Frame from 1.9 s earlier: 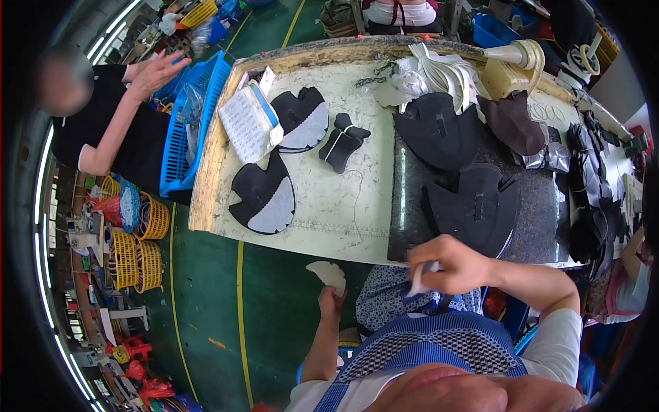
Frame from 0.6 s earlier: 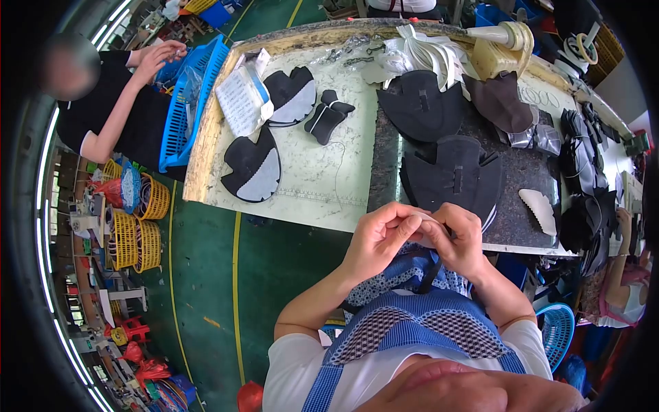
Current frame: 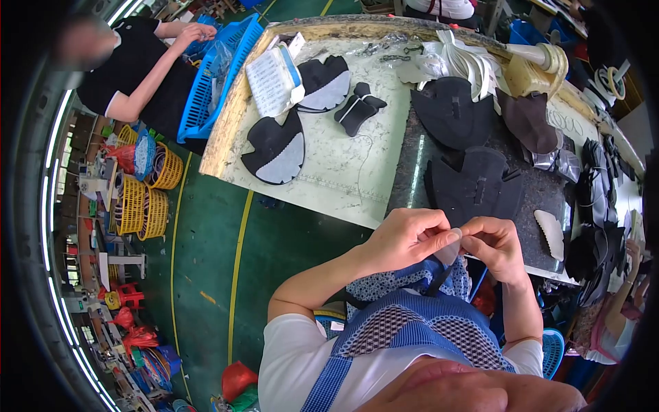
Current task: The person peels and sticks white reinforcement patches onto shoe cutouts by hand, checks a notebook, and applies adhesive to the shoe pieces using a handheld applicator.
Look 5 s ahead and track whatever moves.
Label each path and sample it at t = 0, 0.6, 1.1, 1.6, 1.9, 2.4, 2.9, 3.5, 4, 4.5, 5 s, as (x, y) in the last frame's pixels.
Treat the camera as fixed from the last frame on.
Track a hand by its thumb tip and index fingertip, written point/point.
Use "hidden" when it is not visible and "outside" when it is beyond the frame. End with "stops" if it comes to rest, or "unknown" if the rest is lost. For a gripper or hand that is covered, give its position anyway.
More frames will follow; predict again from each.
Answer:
white serrated reinforcement patch: (449, 250) (450, 286) (475, 251) (505, 280) (399, 230) (462, 281) (465, 223) (468, 223) (462, 223) hidden hidden
white serrated reinforcement patch: (551, 234) (551, 234) (551, 234) (551, 234) (551, 234) (551, 234) (551, 234) (551, 234) (551, 234) (553, 232) (495, 183)
tan patch backing paper: hidden hidden (489, 244) (527, 241) (524, 311) hidden hidden hidden hidden hidden hidden
black shoe upper cutout: (453, 113) (453, 113) (453, 113) (453, 113) (453, 113) (453, 113) (453, 113) (453, 113) (460, 98) (487, 194) (480, 200)
left hand: (451, 237)/(442, 237) (457, 280)/(470, 230) (468, 271)/(475, 265) (471, 362)/(467, 339) (354, 144)/(377, 178) (441, 285)/(459, 230) (450, 220)/(446, 201) (454, 259)/(476, 232) (453, 115)/(447, 108) (471, 249)/(479, 236) (501, 196)/(503, 183)
right hand: (463, 240)/(458, 238) (464, 275)/(468, 278) (499, 226)/(480, 221) (539, 220)/(530, 221) (543, 299)/(550, 295) (482, 287)/(478, 279) (482, 232)/(496, 236) (458, 255)/(479, 213) (458, 257)/(479, 213) (556, 244)/(567, 236) (504, 243)/(514, 205)

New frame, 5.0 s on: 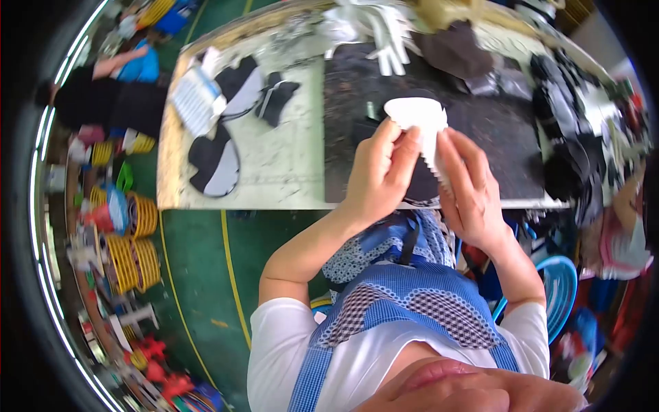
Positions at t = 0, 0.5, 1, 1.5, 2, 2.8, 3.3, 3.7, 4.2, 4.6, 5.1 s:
white serrated reinforcement patch: (420, 124) (406, 200) (424, 264) (394, 198) (390, 230) (421, 171) (435, 173) (433, 182) (426, 174) stops
tan patch backing paper: hidden hidden hidden (432, 172) (462, 295) hidden hidden hidden hidden hidden hidden
stack of brown shoe cutouts: (456, 51) (456, 51) (456, 51) (456, 51) (456, 51) (456, 51) (456, 51) (456, 51) (469, 45) (472, 47) (506, 72)
left hand: (419, 134)/(421, 119) (396, 196)/(391, 192) (421, 255)/(432, 196) (452, 255)/(448, 253) (386, 166)/(403, 199) (401, 162)/(389, 139) (413, 228)/(432, 175) (408, 222)/(427, 174) (571, 244)/(579, 253) (460, 107)/(467, 99) (382, 35)/(389, 33)
right hand: (449, 185)/(442, 140) (406, 182)/(405, 180) (434, 251)/(428, 255) (441, 166)/(432, 180) (522, 232)/(525, 227) (436, 173)/(442, 164) (452, 165)/(471, 164) (441, 202)/(443, 157) (501, 43)/(496, 27) (482, 80)/(475, 57) (501, 32)/(502, 7)

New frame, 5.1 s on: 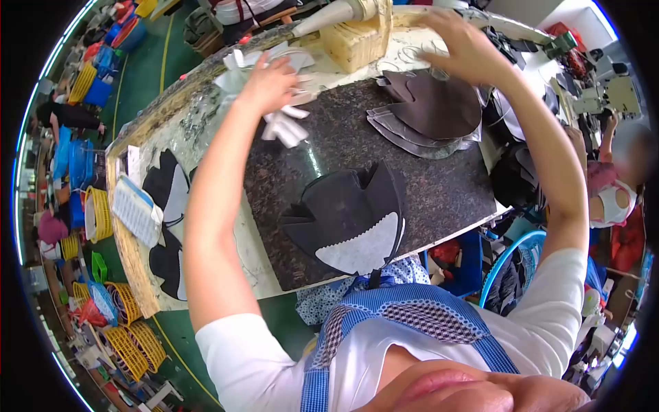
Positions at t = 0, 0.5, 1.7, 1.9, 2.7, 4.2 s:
white serrated reinforcement patch: (362, 249) (362, 249) (362, 249) (362, 249) hidden (347, 162)
black shoe upper cutout: (346, 218) (346, 218) (346, 218) (346, 218) hidden (332, 183)
stack of black shoe cutouts: (346, 220) (346, 220) (346, 220) (346, 220) hidden (333, 189)
stack of brown shoe cutouts: (430, 108) (463, 151) (446, 154) stops
bundle of white strips: (268, 91) (252, 102) stops
yellowish glue container: (356, 38) (356, 38) (365, 47) (369, 55) stops
white cone stopper: (332, 15) (332, 15) (390, 48) (388, 48) hidden hidden
yellow glue brush: hidden hidden hidden hidden (390, 66) (407, 55)
left hand: (286, 93)/(293, 86) (299, 93)/(310, 54) (221, 229)/(229, 222) (239, 218)/(245, 212) unknown
right hand: (419, 60)/(416, 23) (459, 153)/(442, 128) (374, 43)/(389, 25) (372, 41)/(372, 21) unknown

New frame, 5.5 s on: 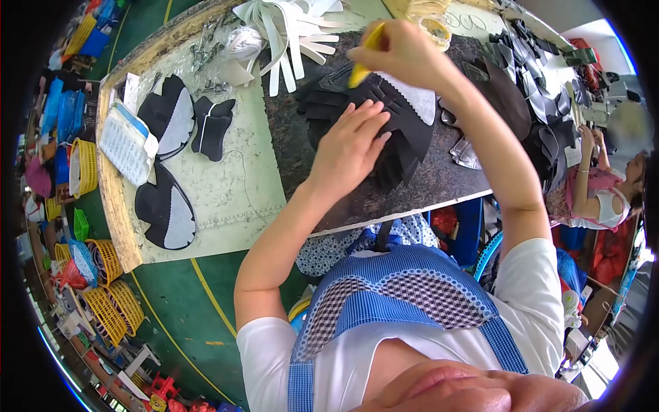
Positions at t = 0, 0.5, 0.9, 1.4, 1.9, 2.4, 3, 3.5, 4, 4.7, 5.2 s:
white serrated reinforcement patch: (416, 99) (416, 99) (416, 99) (361, 88) (254, 84) (254, 84) (254, 84) (254, 84) hidden hidden hidden
black shoe upper cutout: (381, 113) (381, 113) (381, 113) (324, 89) (230, 107) (230, 107) (230, 107) (230, 107) hidden hidden hidden
black shoe upper cutout: hidden hidden hidden (380, 117) (380, 117) (380, 117) (380, 117) (374, 117) (234, 109) stops
yellow glue brush: (366, 57) (443, 125) (372, 112) (477, 30) (431, 52) (398, 53) (422, 168) (461, 115) (435, 26) (348, 66) (435, 135)
left hand: (376, 138)/(387, 115) (361, 150)/(381, 122) (356, 155)/(356, 149) (276, 96)/(288, 81) (345, 149)/(361, 121) (366, 148)/(375, 119) (352, 159)/(361, 137) (348, 144)/(354, 135) (205, 119)/(189, 98) (382, 155)/(388, 123) (360, 164)/(367, 140)
right hand: (362, 51)/(374, 50) (459, 128)/(452, 132) (388, 114)/(390, 106) (494, 19)/(486, 18) (452, 34)/(443, 39) (391, 51)/(402, 52) (438, 153)/(430, 158) (473, 111)/(464, 105) (449, 12)/(450, 14) (356, 57)/(370, 57) (452, 137)/(446, 138)

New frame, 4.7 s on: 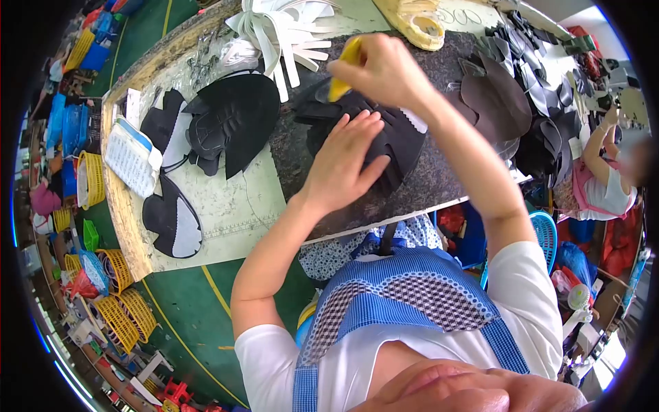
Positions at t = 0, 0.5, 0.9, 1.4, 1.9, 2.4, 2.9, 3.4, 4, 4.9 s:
black shoe cutout with white patch: (379, 129) (379, 129) (379, 129) (303, 106) (232, 127) (232, 127) (232, 127) (232, 127) hidden hidden
black shoe cutout with white patch: hidden hidden hidden (374, 123) (374, 123) (374, 123) (374, 123) (366, 121) (236, 130) (236, 130)
yellow glue brush: (344, 70) (440, 136) (373, 139) (474, 28) (440, 47) (367, 70) (428, 170) (412, 165) (440, 21) (414, 114)
left hand: (379, 159)/(382, 127) (357, 169)/(362, 145) (355, 168)/(337, 168) (253, 116)/(258, 104) (341, 182)/(345, 156) (372, 156)/(370, 133) (345, 165)/(359, 148) (347, 170)/(343, 165) (213, 150)/(199, 130) (357, 159)/(357, 147)
right hand: (345, 63)/(360, 62) (449, 137)/(443, 139) (376, 147)/(378, 134) (483, 19)/(475, 17) (449, 35)/(441, 41) (363, 68)/(375, 68) (439, 159)/(437, 158) (419, 158)/(418, 148) (448, 9)/(445, 13) (410, 105)/(417, 106)

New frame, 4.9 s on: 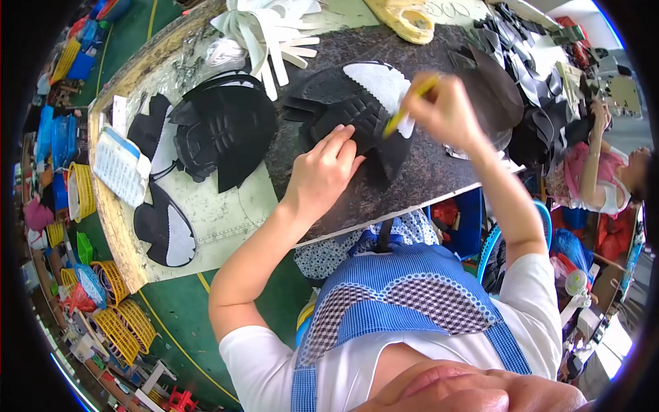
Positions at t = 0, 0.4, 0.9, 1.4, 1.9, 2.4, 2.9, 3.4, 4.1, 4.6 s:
black shoe cutout with white patch: (358, 115) (358, 115) (359, 115) (214, 133) (214, 133) (214, 133) (214, 133) (214, 133) hidden hidden
black shoe cutout with white patch: hidden hidden hidden (359, 114) (359, 114) (359, 114) (359, 114) (359, 107) (217, 135) (217, 135)
yellow glue brush: (407, 108) (407, 181) (416, 123) (423, 13) (392, 55) (400, 170) (375, 119) (474, 66) (402, 49) (392, 54)
left hand: (350, 156)/(350, 144) (335, 163)/(350, 147) (336, 161)/(338, 154) (174, 195)/(177, 170) (363, 155)/(368, 121) (339, 162)/(349, 143) (338, 167)/(332, 163) (326, 129)/(321, 121) (355, 166)/(365, 134) (346, 156)/(351, 139)
right hand: (402, 99)/(409, 100) (417, 155)/(411, 162) (429, 114)/(424, 112) (432, 1)/outside (392, 45)/(382, 46) (406, 149)/(407, 148) (384, 127)/(383, 122) (499, 57)/(484, 55) (420, 32)/(409, 36) (377, 60)/(390, 60)

